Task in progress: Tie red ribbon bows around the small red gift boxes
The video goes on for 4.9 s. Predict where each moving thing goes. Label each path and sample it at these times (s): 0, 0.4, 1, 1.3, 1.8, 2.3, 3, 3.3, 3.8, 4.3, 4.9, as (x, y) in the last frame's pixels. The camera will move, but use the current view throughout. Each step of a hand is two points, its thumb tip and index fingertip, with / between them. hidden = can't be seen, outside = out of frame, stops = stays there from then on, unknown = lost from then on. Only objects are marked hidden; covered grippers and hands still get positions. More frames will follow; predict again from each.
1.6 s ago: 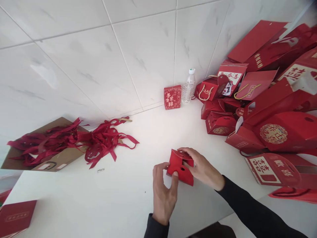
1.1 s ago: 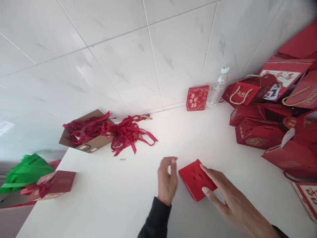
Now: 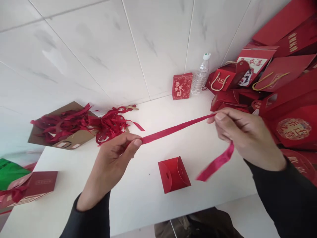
red satin ribbon: (186, 125) (181, 158) (200, 181) (198, 179) (196, 184) (192, 190) (204, 160) (204, 160) (152, 176) (188, 169) (189, 169)
left hand: (140, 139)/(140, 147) (175, 159)/(177, 163) (170, 168)/(175, 165) (175, 174)/(179, 168) (174, 172)/(178, 174) (170, 177)/(160, 165) (161, 178)/(156, 170) (159, 177)/(159, 171) (131, 174)/(133, 178) (138, 184)/(147, 188) (166, 170)/(165, 165)
right hand: (214, 115)/(204, 124) (183, 155)/(177, 160) (191, 165)/(196, 175) (188, 164)/(194, 175) (182, 162)/(187, 175) (175, 166)/(176, 173) (171, 173)/(174, 182) (170, 172)/(171, 179) (174, 184)/(168, 160) (196, 170)/(199, 186) (201, 154)/(198, 161)

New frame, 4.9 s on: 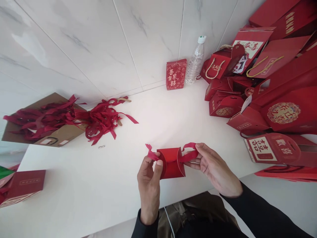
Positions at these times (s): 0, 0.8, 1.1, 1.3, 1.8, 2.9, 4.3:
small red gift box: (171, 163) (171, 163) (171, 163) (171, 163) (171, 163) (171, 163) (177, 166)
red satin ribbon: (183, 158) (183, 160) (185, 159) (185, 159) (187, 160) (179, 161) (177, 162)
left hand: (160, 160)/(159, 155) (158, 163)/(158, 167) (160, 164)/(160, 165) (160, 161)/(160, 165) (160, 161)/(159, 161) (152, 164)/(155, 176) (172, 160)/(176, 156)
right hand: (195, 143)/(192, 149) (192, 153)/(189, 157) (194, 152)/(190, 155) (195, 151)/(190, 154) (195, 152)/(193, 157) (194, 153)/(195, 158) (191, 168)/(185, 167)

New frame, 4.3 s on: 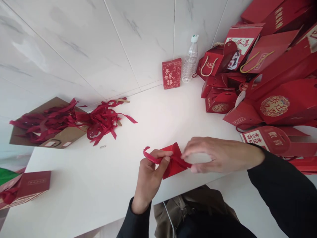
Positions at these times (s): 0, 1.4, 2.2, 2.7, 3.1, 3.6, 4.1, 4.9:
small red gift box: (172, 161) (173, 163) (178, 164) (177, 162) (175, 162) (177, 157) (178, 159) (177, 155)
left hand: (168, 155)/(172, 152) (161, 169)/(158, 153) (183, 170)/(172, 150) (182, 170)/(173, 152) (156, 164)/(163, 160) (145, 154)/(153, 151) (143, 131)/(153, 131) (164, 166)/(169, 179)
right hand: (185, 161)/(180, 161) (192, 147)/(195, 156) (185, 144)/(192, 155) (185, 151)/(193, 158) (186, 150)/(193, 158) (189, 144)/(195, 150) (184, 139)/(180, 136) (184, 150)/(180, 149)

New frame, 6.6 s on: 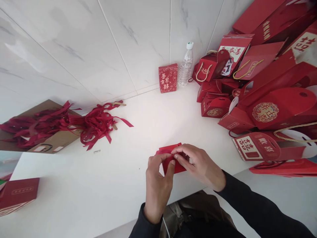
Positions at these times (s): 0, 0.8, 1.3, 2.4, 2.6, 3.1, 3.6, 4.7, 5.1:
small red gift box: (173, 159) (175, 159) (179, 162) (180, 165) stops
red satin ribbon: (171, 157) (175, 150) (173, 152) (178, 155) (180, 158) (178, 162) (179, 162) (177, 164) (178, 164)
left hand: (171, 160)/(173, 157) (173, 154)/(168, 141) (174, 153)/(166, 146) (178, 155)/(182, 164) (177, 154)/(183, 157) (177, 156)/(183, 155) (178, 153)/(183, 154) (173, 165)/(177, 158) (173, 166)/(174, 164)
right hand: (176, 155)/(171, 155) (185, 150)/(182, 152) (182, 154)/(174, 150) (180, 151)/(172, 151) (183, 150)/(180, 153) (183, 165)/(180, 165) (184, 162)/(182, 163) (181, 161)/(181, 167) (180, 161)/(181, 164)

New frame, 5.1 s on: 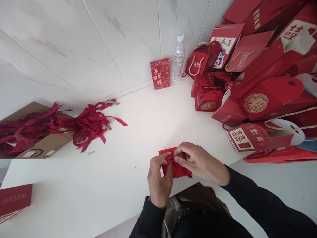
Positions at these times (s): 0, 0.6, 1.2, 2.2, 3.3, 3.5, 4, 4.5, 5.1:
left hand: (168, 162)/(169, 161) (167, 163)/(171, 166) (165, 163)/(170, 165) (165, 164)/(168, 162) (159, 169)/(160, 170) (157, 169)/(158, 171) (163, 171)/(158, 157) (165, 171)/(168, 166) (165, 173)/(167, 172)
right hand: (175, 157)/(176, 160) (175, 157)/(172, 157) (174, 156)/(174, 159) (174, 151)/(176, 155) (184, 148)/(183, 151) (184, 147)/(183, 151) (178, 164)/(172, 156) (181, 155)/(178, 156) (182, 151)/(180, 153)

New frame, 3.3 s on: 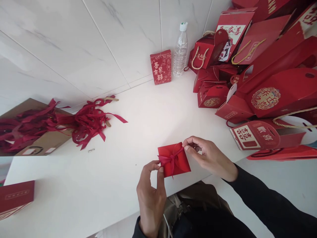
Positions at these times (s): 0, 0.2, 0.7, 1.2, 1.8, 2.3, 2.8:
left hand: (159, 168)/(160, 169) (158, 168)/(158, 170) (164, 170)/(158, 155) (165, 170)/(168, 165) (166, 172)/(168, 171) (161, 172)/(163, 172) (165, 169)/(167, 164)
right hand: (185, 146)/(184, 150) (185, 146)/(184, 150) (179, 164)/(173, 155) (182, 154)/(179, 154) (183, 150)/(181, 152) (183, 149)/(182, 153) (185, 161)/(179, 156)

